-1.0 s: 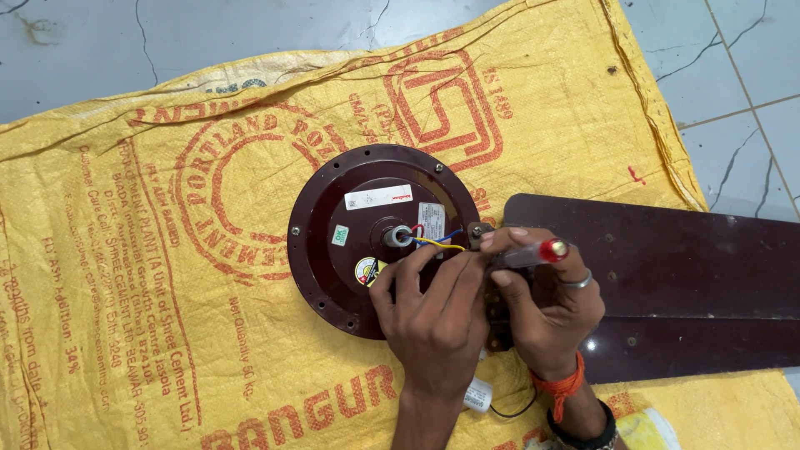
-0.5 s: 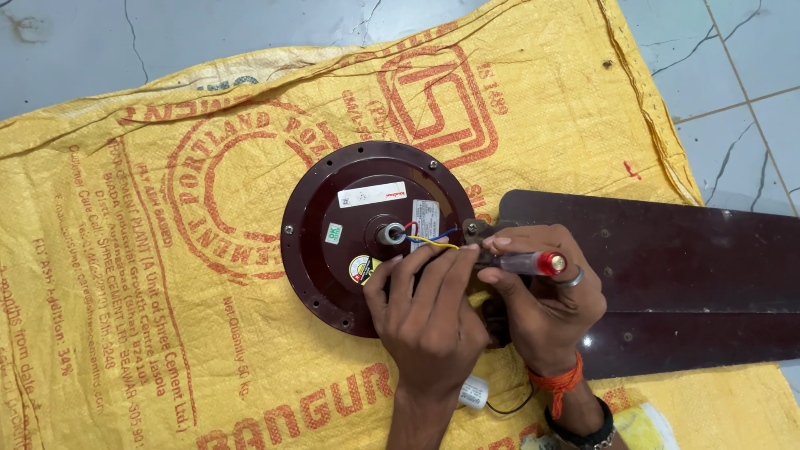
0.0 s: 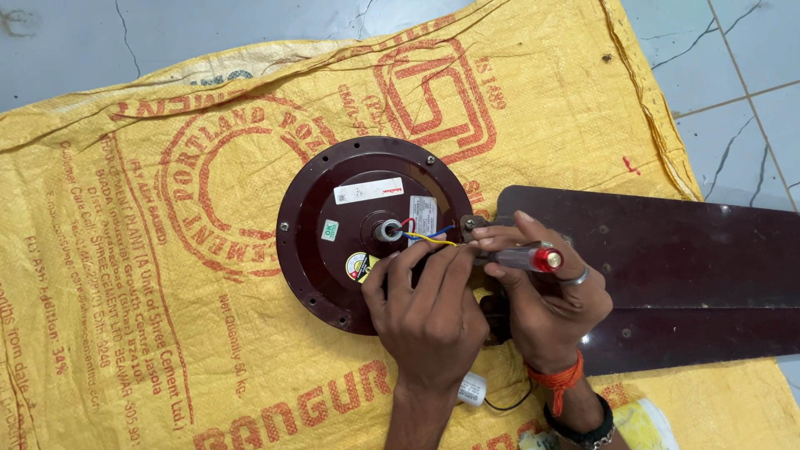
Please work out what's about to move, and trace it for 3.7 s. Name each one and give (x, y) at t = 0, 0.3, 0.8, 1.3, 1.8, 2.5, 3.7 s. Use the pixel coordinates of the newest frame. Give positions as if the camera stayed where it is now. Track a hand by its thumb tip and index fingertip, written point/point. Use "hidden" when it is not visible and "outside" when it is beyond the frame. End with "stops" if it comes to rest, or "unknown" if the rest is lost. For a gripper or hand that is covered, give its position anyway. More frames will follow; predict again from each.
clear tester screwdriver with red cap: (518, 257) (521, 257) (521, 255) (519, 263) (530, 250) (536, 251) (535, 217)
left hand: (453, 269)/(463, 248) (453, 270)/(464, 249) (469, 259)/(467, 246) (477, 259)/(468, 249) (447, 268)/(462, 240) stops
right hand: (495, 256)/(519, 216) (496, 253)/(504, 229) (493, 258)/(501, 228) (487, 257)/(498, 235) (494, 251)/(507, 227) (507, 250)/(525, 219) (507, 230)/(521, 196)

